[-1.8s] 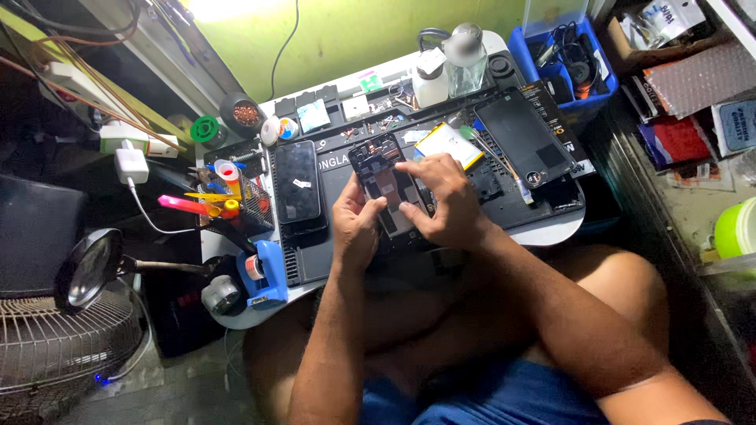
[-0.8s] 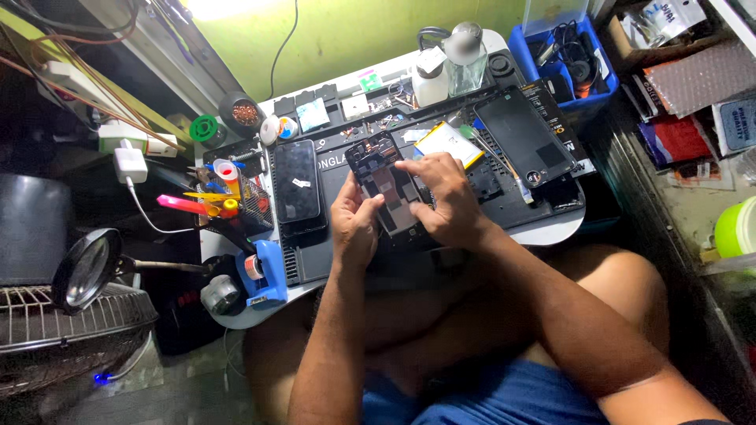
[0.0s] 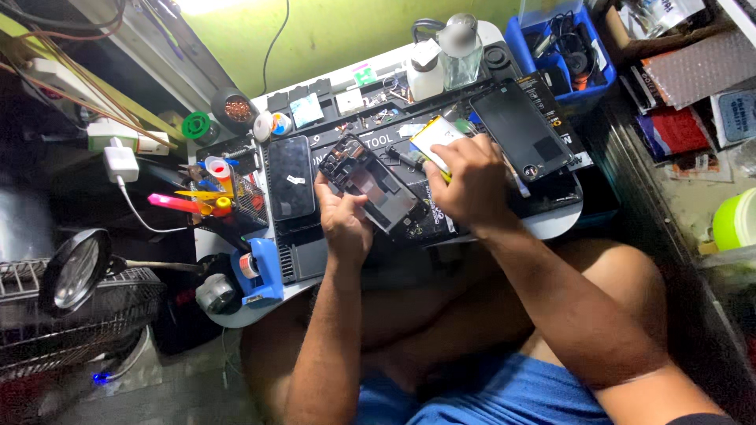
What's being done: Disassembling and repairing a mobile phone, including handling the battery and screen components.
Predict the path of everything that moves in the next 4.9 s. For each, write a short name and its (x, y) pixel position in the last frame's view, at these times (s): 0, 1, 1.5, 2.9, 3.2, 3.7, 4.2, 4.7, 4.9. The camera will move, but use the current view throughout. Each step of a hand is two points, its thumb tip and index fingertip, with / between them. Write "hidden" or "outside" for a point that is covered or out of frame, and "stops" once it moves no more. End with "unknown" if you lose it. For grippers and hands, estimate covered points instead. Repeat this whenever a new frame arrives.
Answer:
opened black phone chassis: (372, 188) (387, 191) (399, 196) (398, 196) (398, 197) (398, 196) (394, 196) stops
small yellow-green brush: hidden (446, 147) (424, 182) (418, 183) (412, 195) (414, 187) (403, 201) (409, 179) (407, 180)
left hand: (365, 193)/(333, 162) (375, 199)/(344, 152) (386, 196)/(361, 146) (370, 187)/(360, 155) (372, 188)/(362, 157) (376, 187)/(365, 153) (375, 198)/(354, 161) (374, 205)/(344, 153) (376, 205)/(344, 156)
right hand: (427, 166)/(433, 151) (434, 160)/(422, 145) (414, 184)/(409, 167) (418, 180)/(407, 177) (411, 194)/(401, 191) (411, 190)/(402, 183) (399, 202)/(389, 196) (417, 184)/(404, 172) (415, 189)/(404, 176)

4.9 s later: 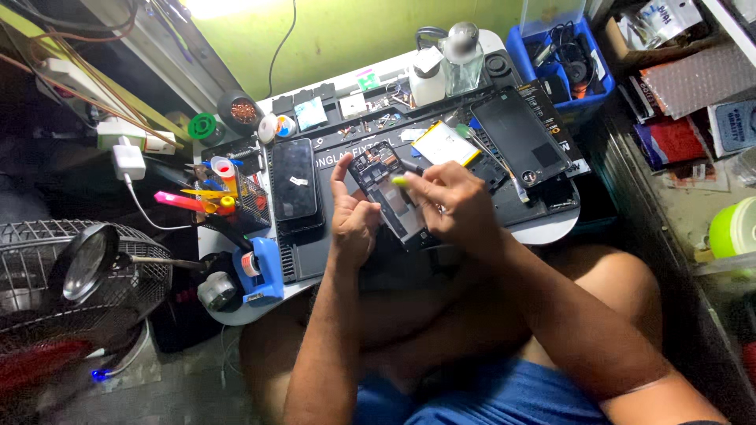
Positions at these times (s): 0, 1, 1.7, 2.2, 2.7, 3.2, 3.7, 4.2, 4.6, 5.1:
opened black phone chassis: (391, 197) (394, 193) (394, 193) (404, 199) (400, 212) (403, 217) (403, 218) (406, 243) (409, 255) (410, 255)
small yellow-green brush: (408, 183) (403, 186) (395, 190) (434, 160) (421, 191) (427, 198) (433, 196) (438, 167) (425, 171) (424, 173)
left hand: (377, 208)/(346, 159) (391, 206)/(354, 160) (389, 206)/(355, 159) (383, 209)/(352, 166) (365, 177)/(358, 171) (371, 178)/(373, 181) (375, 182)/(374, 186) (398, 197)/(394, 181) (403, 204)/(401, 193) (406, 203)/(405, 195)
right hand: (415, 192)/(405, 180) (416, 186)/(399, 186) (399, 190)/(390, 184) (442, 162)/(435, 158) (418, 204)/(409, 185) (419, 209)/(409, 190) (416, 208)/(407, 200) (419, 177)/(418, 180) (407, 190)/(412, 195) (405, 195)/(409, 192)

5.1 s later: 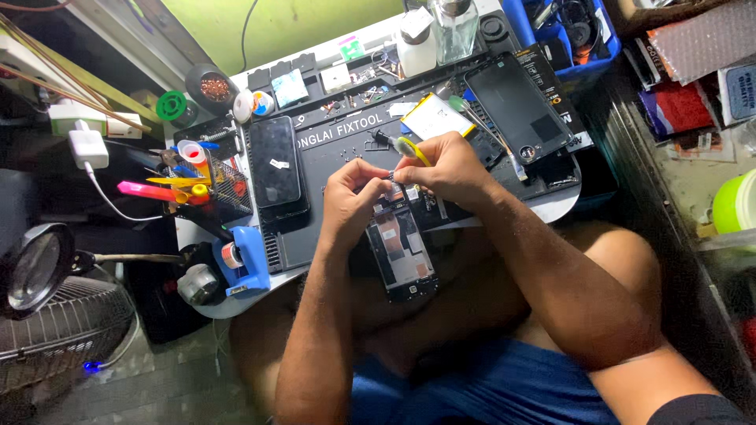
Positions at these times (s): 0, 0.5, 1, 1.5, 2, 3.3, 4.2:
right hand: (392, 175)/(397, 172) (392, 178)/(397, 175) (395, 175)/(399, 173) (397, 182)/(401, 177) (394, 179)/(400, 177) (395, 181)/(399, 180) (394, 186)/(404, 187)

